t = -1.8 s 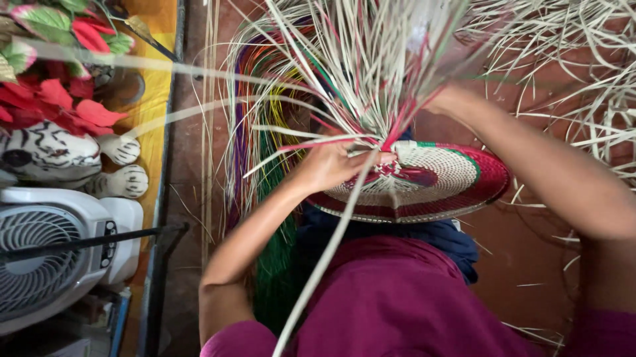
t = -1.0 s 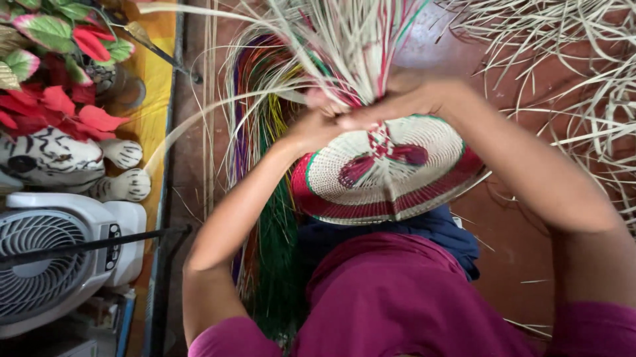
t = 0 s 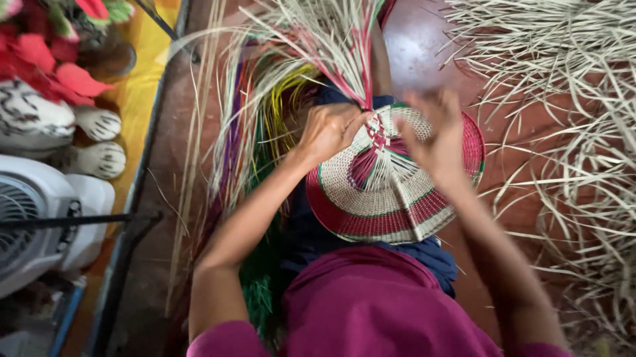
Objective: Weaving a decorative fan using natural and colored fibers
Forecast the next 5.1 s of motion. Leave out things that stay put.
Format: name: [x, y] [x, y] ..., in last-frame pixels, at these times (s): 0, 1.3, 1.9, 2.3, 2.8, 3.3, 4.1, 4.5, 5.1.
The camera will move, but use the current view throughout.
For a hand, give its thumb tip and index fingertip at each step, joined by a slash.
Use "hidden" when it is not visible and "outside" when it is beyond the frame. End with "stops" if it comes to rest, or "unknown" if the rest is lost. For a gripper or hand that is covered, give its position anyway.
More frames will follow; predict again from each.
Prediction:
woven red and cream fan with loose fiber ends: [390, 167] [408, 169] [416, 183] [426, 193] [421, 192] [433, 195] [409, 182] [380, 147] [446, 137]
left hand: [370, 115]/[350, 132] [424, 186]/[416, 195] [413, 143]/[424, 132] [401, 179]/[413, 150] [411, 171]/[421, 150] [428, 166]/[429, 145] [391, 140]/[398, 143] [344, 105]/[334, 122] [395, 53]/[365, 80]
right hand: [389, 117]/[405, 90] [389, 136]/[394, 140] [425, 146]/[425, 155] [470, 87]/[461, 70] [458, 75]/[456, 75] [448, 178]/[427, 155] [370, 102]/[412, 103] [463, 133]/[460, 123] [501, 194]/[503, 194]

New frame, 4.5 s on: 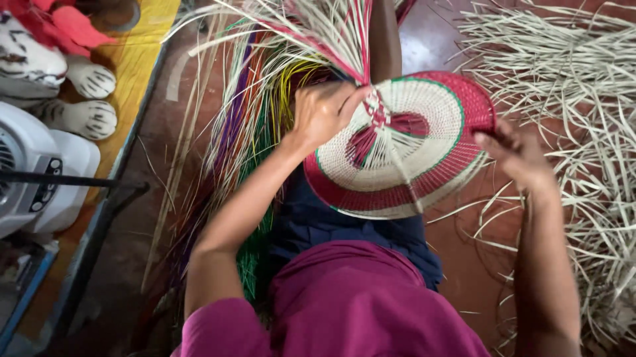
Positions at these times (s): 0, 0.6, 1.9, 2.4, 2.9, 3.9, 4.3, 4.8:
woven red and cream fan with loose fiber ends: [394, 141] [461, 138] [401, 169] [406, 173] [412, 174] [399, 179] [408, 173] [416, 171]
left hand: [367, 92]/[352, 108] [421, 48]/[387, 72] unknown
right hand: [475, 137]/[472, 127] [508, 199]/[508, 199] [424, 117]/[421, 119] [445, 128]/[431, 126] [504, 97]/[501, 108] [494, 102]/[492, 114] [459, 134]/[460, 116] [479, 156]/[479, 156]

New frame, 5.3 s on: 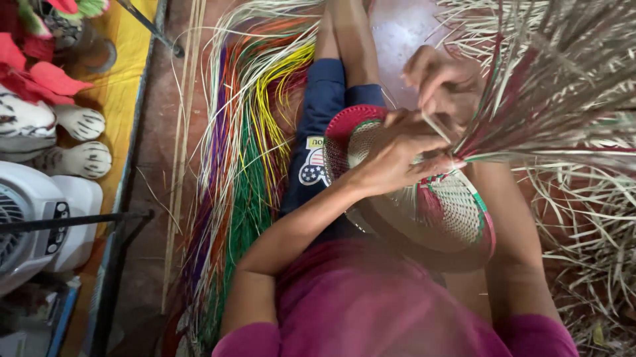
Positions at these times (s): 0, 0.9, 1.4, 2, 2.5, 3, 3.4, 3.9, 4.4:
woven red and cream fan with loose fiber ends: [412, 193] [333, 159] [365, 158] [369, 163] [359, 166] [383, 168] [382, 166] [351, 179] [345, 178]
left hand: [454, 166]/[454, 150] [320, 98]/[314, 100] [376, 94]/[364, 99] [372, 117]/[362, 122] [370, 124]/[366, 117] [399, 127]/[398, 113] [391, 124]/[389, 108] [339, 161]/[350, 126] [342, 145]/[357, 138]
right hand: [426, 106]/[424, 104] [303, 87]/[303, 85] [378, 135]/[381, 135] [381, 122]/[384, 117] [361, 114]/[377, 112] [400, 110]/[410, 112] [396, 128]/[411, 113] [349, 142]/[374, 145] [345, 134]/[364, 141]

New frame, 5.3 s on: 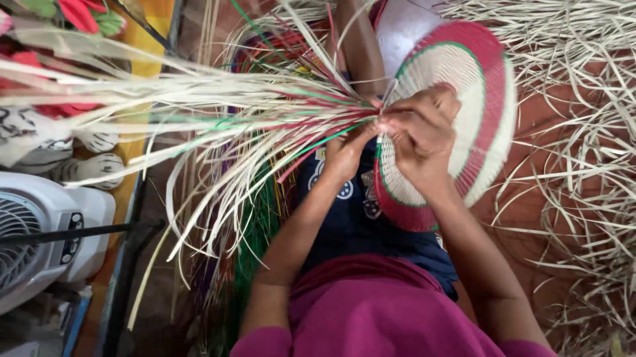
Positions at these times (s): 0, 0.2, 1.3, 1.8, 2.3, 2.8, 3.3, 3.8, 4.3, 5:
woven red and cream fan with loose fiber ends: [439, 129] [436, 117] [409, 138] [409, 159] [406, 158] [414, 171] [415, 128] [414, 155] [412, 176] [374, 178]
left hand: [385, 126]/[380, 110] [384, 124]/[380, 111] [389, 111]/[389, 116] [396, 126]/[385, 126] [391, 126]/[384, 121] [406, 136]/[387, 144] [389, 125]/[388, 109] [399, 134]/[398, 131] [387, 142]/[383, 146] [377, 124]/[380, 105]
right hand: [379, 118]/[378, 123] [375, 141]/[371, 152] [378, 191]/[376, 192] [407, 151]/[408, 147] [434, 137]/[442, 130] [415, 130]/[424, 117] [434, 146]/[434, 136] [404, 146]/[408, 142] [390, 142]/[399, 144] [398, 118]/[406, 91]

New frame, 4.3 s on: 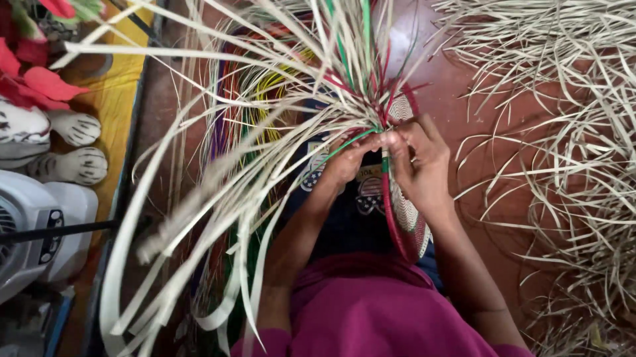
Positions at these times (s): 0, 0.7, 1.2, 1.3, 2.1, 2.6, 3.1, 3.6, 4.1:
woven red and cream fan with loose fiber ends: [405, 174] [367, 176] [384, 172] [387, 172] [390, 186] [396, 172] [370, 179] [360, 176] [377, 174]
left hand: [380, 139]/[376, 143] [371, 120]/[374, 101] [407, 112]/[412, 88] [409, 115]/[418, 91] [418, 142]/[406, 133] [407, 112]/[408, 111] [371, 120]/[364, 122] [359, 111]/[348, 119] [378, 111]/[376, 107]
right hand: [384, 140]/[393, 142] [392, 115]/[401, 87] [419, 99]/[424, 101] [444, 91]/[444, 96] [466, 73]/[467, 67] [416, 113]/[423, 94] [376, 114]/[380, 115] [368, 103]/[370, 110] [387, 109]/[386, 106]

